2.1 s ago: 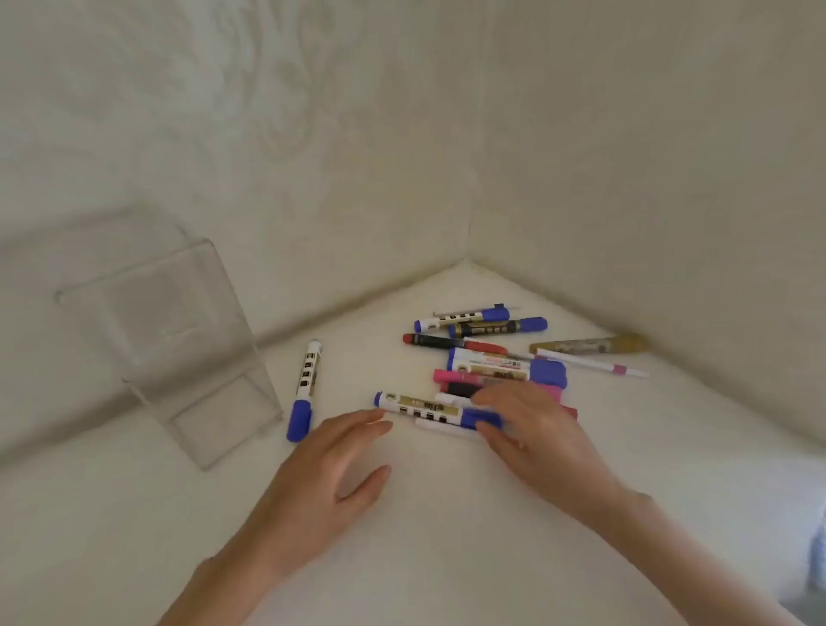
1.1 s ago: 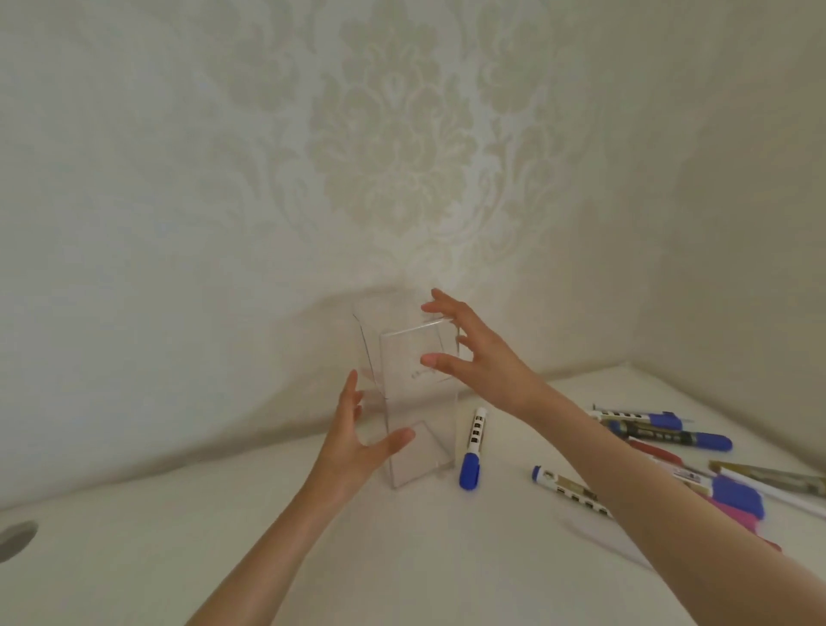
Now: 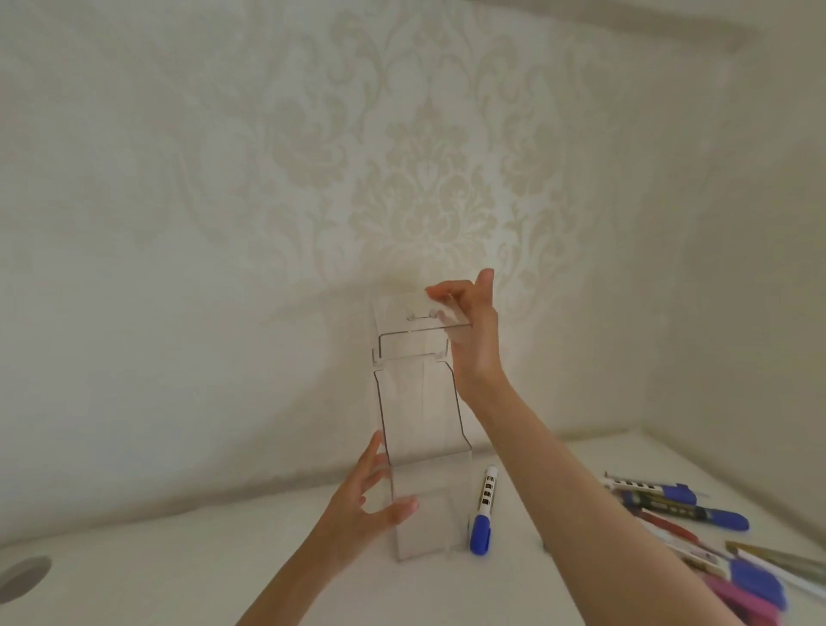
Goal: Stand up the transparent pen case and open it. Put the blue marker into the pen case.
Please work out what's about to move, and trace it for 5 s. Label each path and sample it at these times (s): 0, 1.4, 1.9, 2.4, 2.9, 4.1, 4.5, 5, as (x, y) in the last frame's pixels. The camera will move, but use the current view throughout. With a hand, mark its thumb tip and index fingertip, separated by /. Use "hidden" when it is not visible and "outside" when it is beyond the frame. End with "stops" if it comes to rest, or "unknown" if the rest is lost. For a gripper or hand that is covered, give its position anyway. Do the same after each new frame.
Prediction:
transparent pen case: (423, 439) (422, 451) stops
white marker with blue cap: (484, 510) (484, 510) (521, 481) (407, 439) (405, 491) stops
white marker with blue cap: (613, 582) (613, 582) (613, 582) (613, 582) (613, 582) (454, 433) (407, 479) (396, 497)
left hand: (423, 498)/(382, 428) (417, 509)/(383, 446) (415, 516)/(376, 448) (410, 504)/(389, 449) (416, 499)/(396, 433) (399, 510)/(369, 456) (410, 529)/(362, 461) (403, 536)/(363, 470)
right hand: (480, 268)/(428, 295) (513, 511)/(478, 471) (521, 489)/(510, 471) (400, 427)/(402, 392) (425, 472)/(407, 431) (473, 424)/(473, 403) (407, 452)/(410, 426) (395, 480)/(406, 468)

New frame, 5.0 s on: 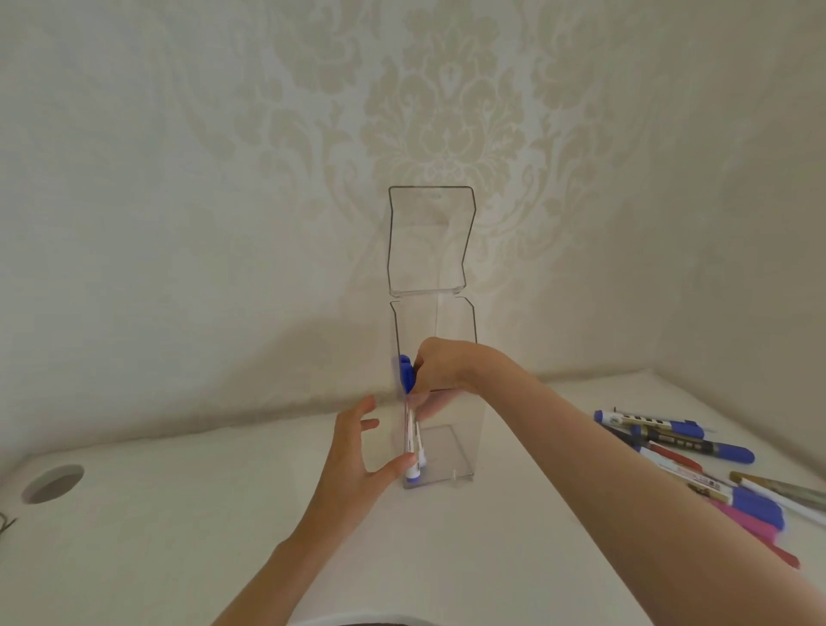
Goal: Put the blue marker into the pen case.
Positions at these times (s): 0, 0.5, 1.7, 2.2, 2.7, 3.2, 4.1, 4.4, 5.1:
white marker with blue cap: (712, 483) (712, 483) (713, 486) (640, 377) (409, 340) (417, 385) (422, 395) stops
white marker with blue cap: (720, 497) (720, 497) (705, 499) (744, 422) (475, 353) (435, 375) (458, 402) (449, 385) (466, 416)
left hand: (416, 455)/(377, 395) (418, 465)/(378, 402) (697, 477)/(696, 467) (646, 391)/(639, 375) (419, 343)/(409, 335) (425, 366)/(406, 360) (409, 375)/(392, 366) (413, 374)/(402, 360) (407, 364)/(400, 351)
right hand: (408, 405)/(420, 394) (434, 368)/(435, 355) (761, 522)/(754, 509) (822, 415)/(818, 402) (492, 310)/(486, 303) (439, 336)/(436, 330) (445, 363)/(453, 349) (445, 345)/(453, 339) (464, 328)/(456, 316)

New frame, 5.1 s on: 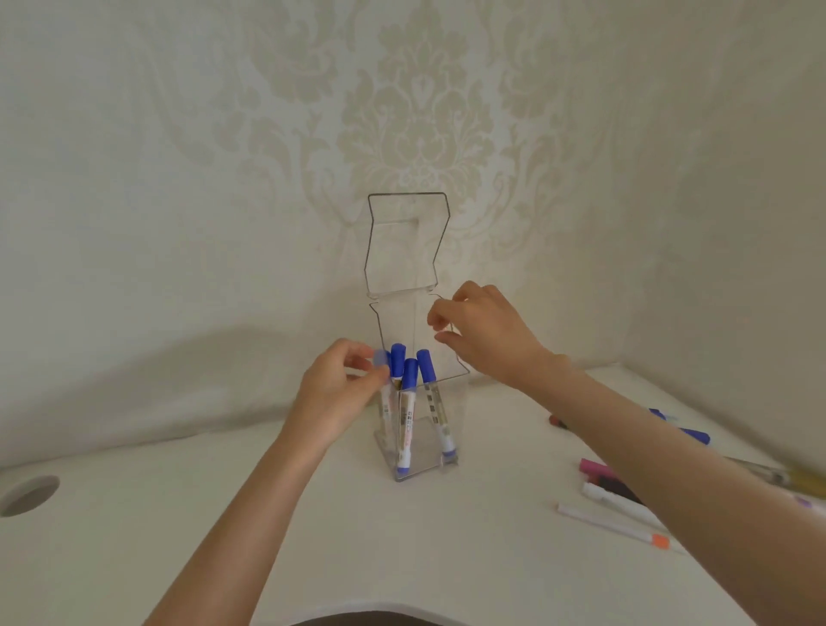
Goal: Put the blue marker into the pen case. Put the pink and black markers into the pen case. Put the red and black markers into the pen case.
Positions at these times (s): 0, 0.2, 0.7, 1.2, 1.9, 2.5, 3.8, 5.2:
pink marker: (596, 470) (596, 470) (596, 470) (680, 465) (466, 323) (410, 360) (420, 408) (420, 408)
black marker with orange-red cap: (617, 488) (617, 488) (617, 488) (692, 500) (568, 370) (450, 374) (439, 385) (439, 385)
black marker with red cap: (558, 421) (558, 421) (558, 421) (558, 421) hidden hidden hidden (600, 413)
black and gold marker with blue cap: (693, 436) (693, 436) (693, 436) (693, 436) (693, 436) (693, 436) (693, 436) (645, 420)
left hand: (385, 361)/(378, 350) (493, 387)/(494, 371) (662, 477)/(666, 469) (669, 468)/(671, 460) (461, 312)/(461, 293) (416, 343)/(408, 286) (393, 349)/(389, 329) (593, 417)/(598, 413)
right hand: (439, 327)/(432, 315) (565, 345)/(557, 338) (736, 521)/(728, 516) (731, 524)/(729, 520) (582, 314)/(572, 300) (439, 323)/(427, 317) (438, 342)/(434, 334) (678, 423)/(671, 414)

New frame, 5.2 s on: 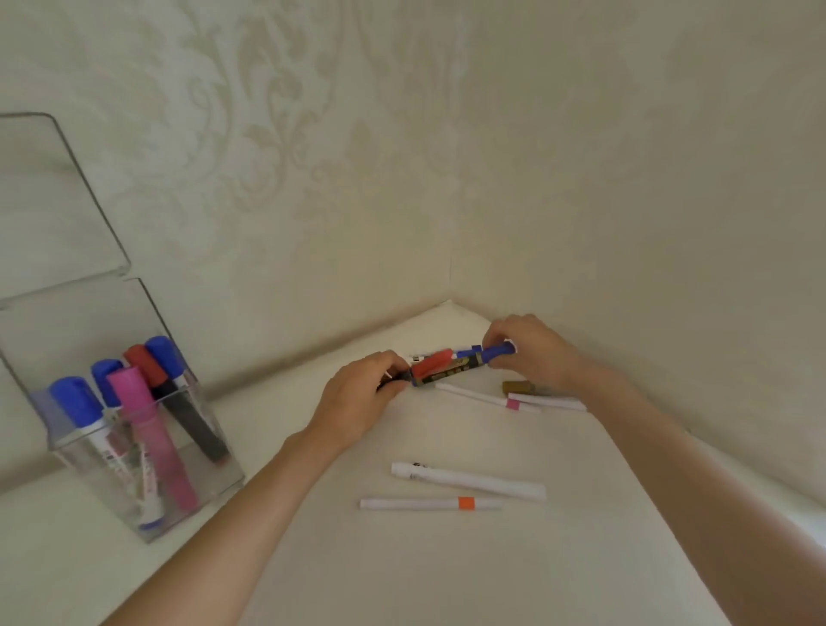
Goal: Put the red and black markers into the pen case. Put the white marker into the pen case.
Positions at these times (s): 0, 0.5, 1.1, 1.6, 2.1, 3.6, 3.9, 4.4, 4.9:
black marker with red cap: (413, 370) (105, 338) (166, 405) (177, 428) stops
black and gold marker with blue cap: (465, 363) (223, 293) (205, 324) (106, 284) (157, 425) (181, 449) stops
thin white pen with orange band: (430, 503) (430, 503) (430, 503) (430, 503) (430, 503) (414, 466) (381, 430) (419, 419) (188, 372)
thick white marker: (469, 481) (469, 481) (469, 481) (469, 481) hidden (464, 470) (455, 466) (453, 431) (221, 365)
thin white pen with pink band: (488, 398) (488, 398) (488, 398) hidden hidden (487, 466) (480, 464) (448, 438) (313, 378)
left hand: (404, 379)/(410, 372) (125, 337)/(39, 228) (154, 366)/(142, 373) (59, 400)/(10, 333) (136, 441)/outside (398, 483)/(396, 481) (393, 466)/(384, 460) (434, 435)/(424, 429) (216, 370)/(228, 362)
right hand: (491, 359)/(486, 350) (262, 244)/(289, 206) (249, 277)/(272, 250) (188, 234)/(200, 198) (159, 367)/(152, 343) (487, 481)/(488, 465) (478, 484)/(478, 468) (473, 454)/(461, 436) (330, 312)/(317, 312)

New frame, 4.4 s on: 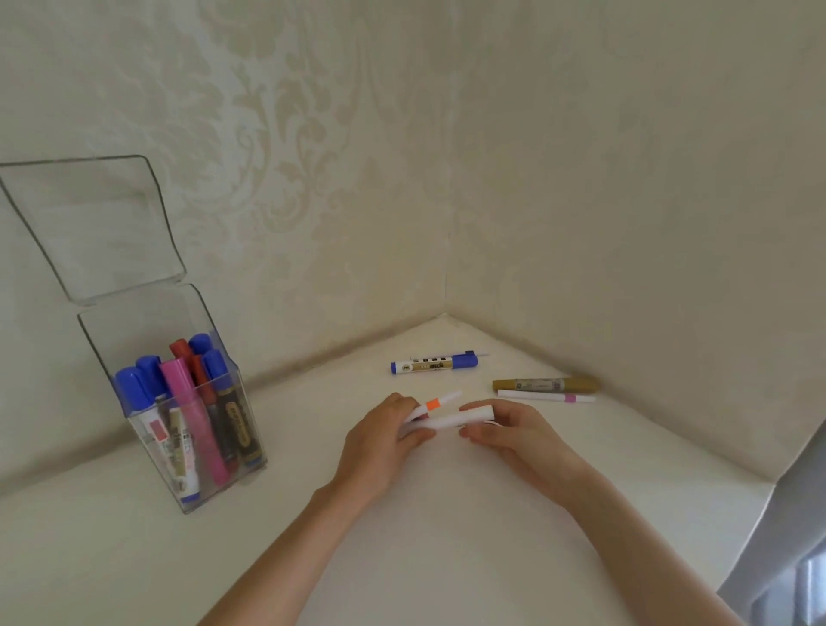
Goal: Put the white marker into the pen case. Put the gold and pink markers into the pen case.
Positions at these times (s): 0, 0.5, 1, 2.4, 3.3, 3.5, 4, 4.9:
thin white pen with orange band: (419, 412) (224, 359) (24, 352) (130, 354) (232, 404) (229, 423) stops
thick white marker: (449, 419) (256, 353) (84, 343) (227, 402) stops
thin white pen with pink band: (445, 423) (335, 365) (209, 365) (218, 422) stops
thin white pen with pink band: (546, 396) (546, 396) (546, 396) (546, 396) (546, 396) (546, 396) (546, 396) (515, 387)
gold marker: (546, 385) (546, 385) (546, 385) (546, 385) (546, 385) (546, 385) (546, 385) (518, 382)
left hand: (433, 421)/(424, 417) (262, 353)/(270, 348) (85, 338)/(87, 329) (111, 334)/(111, 325) (173, 410)/(119, 344) (174, 412)/(123, 345) (361, 440)/(366, 424) (452, 358)/(450, 356)
right hand: (466, 434)/(457, 419) (351, 309)/(341, 310) (198, 316)/(195, 303) (180, 340)/(219, 358) (196, 352)/(199, 349) (169, 344)/(199, 369) (430, 401)/(417, 395) (518, 393)/(521, 382)

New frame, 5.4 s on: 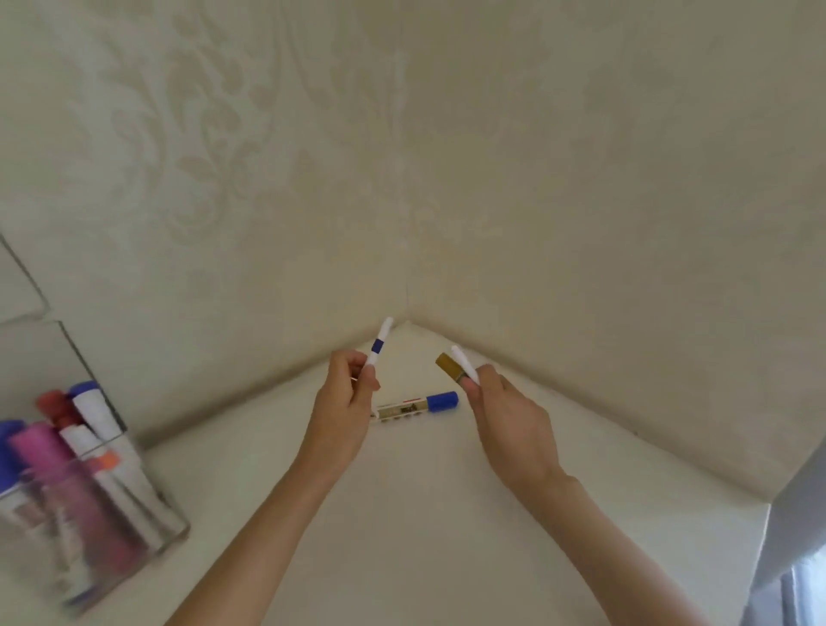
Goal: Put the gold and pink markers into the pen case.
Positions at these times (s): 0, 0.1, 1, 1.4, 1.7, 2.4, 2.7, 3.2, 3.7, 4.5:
thin white pen with pink band: (470, 369) (433, 378) (63, 461) outside outside (40, 354) (41, 360) (86, 477) (90, 518) (90, 518)
thin white pen with blue band: (370, 360) (346, 382) outside outside outside outside outside (84, 490) (97, 518) (97, 518)
gold marker: (460, 374) (420, 388) (77, 491) outside (26, 324) (112, 342) (120, 345) (148, 431) outside (23, 510)
left hand: (370, 363)/(376, 366) (347, 386)/(354, 395) outside outside outside outside outside (65, 435)/(95, 415) outside outside
right hand: (465, 377)/(478, 388) (423, 389)/(437, 416) (89, 425)/(100, 442) outside outside (45, 296)/(64, 308) (53, 304)/(69, 316) (71, 423)/(135, 405) outside outside

